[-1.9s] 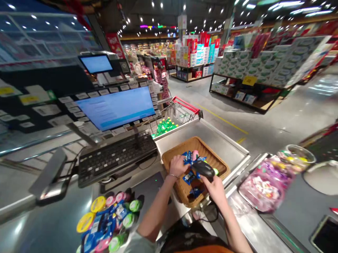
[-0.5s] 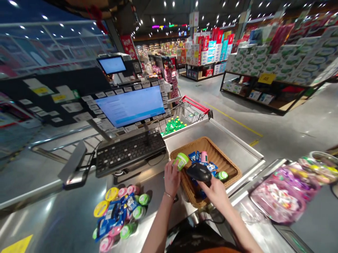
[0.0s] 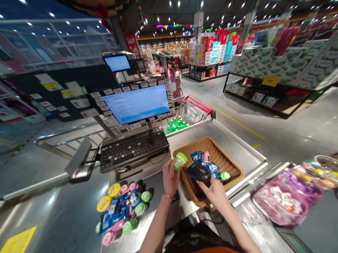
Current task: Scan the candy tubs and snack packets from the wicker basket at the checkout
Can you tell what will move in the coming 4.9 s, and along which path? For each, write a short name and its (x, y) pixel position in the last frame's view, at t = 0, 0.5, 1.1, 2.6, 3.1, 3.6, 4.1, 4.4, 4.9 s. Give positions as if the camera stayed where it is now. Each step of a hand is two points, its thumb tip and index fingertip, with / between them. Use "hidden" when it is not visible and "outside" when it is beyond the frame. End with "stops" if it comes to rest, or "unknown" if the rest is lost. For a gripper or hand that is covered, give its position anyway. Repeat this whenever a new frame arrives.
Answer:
black barcode scanner: (199, 173) (186, 176) (187, 174) (229, 166) (210, 171) (202, 176) (194, 178) (189, 180) (200, 174)
green candy tub: (180, 161) (147, 177) (147, 182) (145, 184) stops
pink candy tub: (206, 157) (206, 157) (206, 157) hidden (190, 154) (181, 160) (165, 176) (156, 195) (152, 200)
left hand: (178, 169)/(176, 161) (154, 176)/(144, 175) (147, 187)/(143, 180) unknown
right hand: (198, 180)/(200, 180) (186, 182)/(189, 184) (187, 180)/(189, 180) (228, 170)/(228, 168) (213, 177)/(213, 172) (204, 183)/(204, 175) (196, 186)/(197, 176) (191, 187)/(192, 178) (200, 181)/(203, 174)

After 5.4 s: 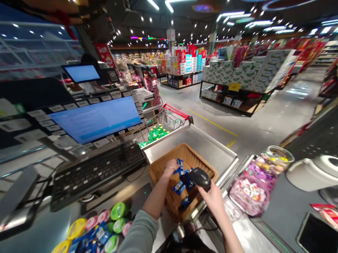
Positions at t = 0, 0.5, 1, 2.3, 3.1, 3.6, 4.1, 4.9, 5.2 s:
black barcode scanner: (200, 179) (206, 174) (201, 174) (170, 197) (156, 200) (168, 191) (194, 178) (200, 175) (191, 180)
blue snack packet: (179, 163) (181, 162) (180, 159) (153, 183) (111, 229) (113, 224) (115, 220) stops
blue snack packet: (167, 175) (167, 175) (167, 175) (167, 175) (167, 175) (167, 175) (174, 167) (176, 161) (170, 166)
left hand: (180, 166)/(178, 165) (184, 167)/(181, 165) (181, 163)/(178, 163) (152, 189)/(150, 184) (107, 229)/(105, 228) (123, 208)/(119, 202) (176, 172)/(175, 165) (180, 164)/(177, 161) (170, 166)/(170, 165)
right hand: (200, 184)/(201, 184) (205, 178)/(207, 185) (199, 179)/(202, 183) (175, 207)/(173, 200) (156, 209)/(160, 207) (168, 199)/(170, 196) (192, 183)/(194, 185) (198, 179)/(199, 180) (191, 186)/(192, 184)

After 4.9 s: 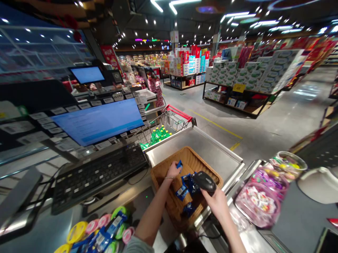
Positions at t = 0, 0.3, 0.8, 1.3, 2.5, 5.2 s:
black barcode scanner: (204, 182) (195, 187) (183, 194) (181, 197) hidden (199, 187)
blue snack packet: (179, 165) (174, 170) (163, 178) (161, 180) (155, 181) hidden
blue snack packet: (182, 192) (182, 192) hidden hidden hidden (177, 176)
left hand: (183, 167)/(179, 165) (173, 170)/(173, 169) (160, 180)/(161, 179) (156, 181)/(157, 181) (150, 182)/(153, 182) (177, 181)/(177, 173)
right hand: (203, 186)/(204, 187) (195, 193)/(196, 191) (185, 204)/(187, 203) (182, 207)/(183, 202) unknown

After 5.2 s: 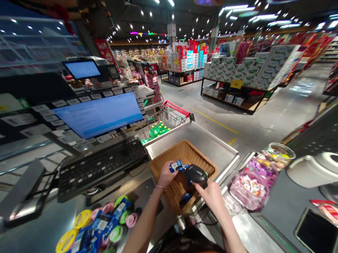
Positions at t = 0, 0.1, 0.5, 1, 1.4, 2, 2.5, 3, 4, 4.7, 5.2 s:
black barcode scanner: (196, 174) (192, 176) (177, 184) (176, 187) (169, 188) (150, 199) (162, 189) (198, 170) (194, 171) (174, 186) (175, 187)
blue snack packet: (176, 167) (171, 167) (161, 174) (160, 177) (140, 190) (100, 232) hidden hidden hidden hidden hidden
blue snack packet: hidden hidden (184, 170) (184, 170) (184, 170) (184, 170) (184, 170) (184, 167) (176, 160) (163, 173) (164, 174)
left hand: (176, 171)/(175, 164) (173, 172)/(171, 164) (164, 179)/(160, 173) (162, 182)/(158, 175) (142, 193)/(138, 189) (109, 226)/(100, 228) (127, 201)/(116, 200) (182, 168)/(181, 162) (175, 164)/(173, 158) (159, 180)/(157, 173) (160, 182)/(158, 174)

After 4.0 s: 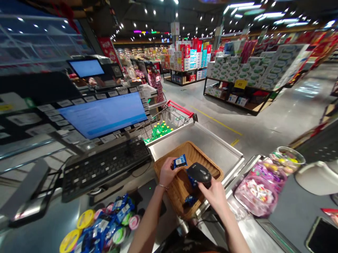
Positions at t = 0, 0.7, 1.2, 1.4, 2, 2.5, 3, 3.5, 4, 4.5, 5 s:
black barcode scanner: (200, 174) (180, 190) (181, 191) (181, 192) (181, 191) (157, 205) (145, 212) (175, 187) (213, 173) (215, 170) (202, 172)
blue snack packet: (180, 162) (167, 174) (168, 175) (167, 176) (165, 177) (118, 217) (100, 228) hidden hidden hidden hidden
blue snack packet: (196, 175) (196, 175) (196, 175) (196, 175) (196, 175) (196, 175) (196, 175) (196, 175) (195, 171) (192, 168) (183, 159)
left hand: (179, 167)/(178, 160) (163, 183)/(161, 175) (164, 184)/(162, 177) (164, 185)/(162, 177) (162, 186)/(159, 178) (115, 227)/(108, 226) (114, 227)/(103, 226) (157, 189)/(150, 181) (198, 178)/(197, 165) (193, 171)/(192, 167) (183, 163)/(183, 156)
right hand: (200, 181)/(203, 183) (183, 201)/(183, 197) (183, 203)/(184, 201) (184, 203)/(185, 202) (182, 203)/(184, 198) (158, 214)/(161, 208) (146, 222)/(149, 210) (176, 196)/(178, 190) (212, 180)/(212, 179) (215, 175)/(215, 175) (204, 180)/(204, 180)

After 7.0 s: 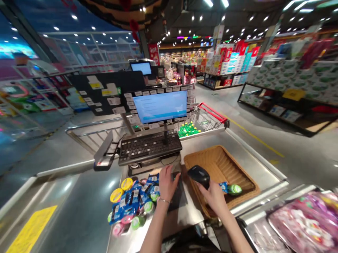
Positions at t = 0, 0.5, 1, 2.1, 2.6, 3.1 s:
black barcode scanner: (199, 176) (247, 177) (253, 176) (206, 175) (205, 175) (193, 177)
blue snack packet: (223, 188) (223, 188) hidden (185, 166) (185, 167) (162, 172)
left hand: (178, 173)/(173, 165) (227, 179)/(225, 169) unknown
right hand: (199, 183)/(201, 183) (248, 184)/(247, 184) (253, 182)/(252, 182) (207, 182)/(208, 184) (206, 183)/(206, 184) (193, 184)/(194, 184)

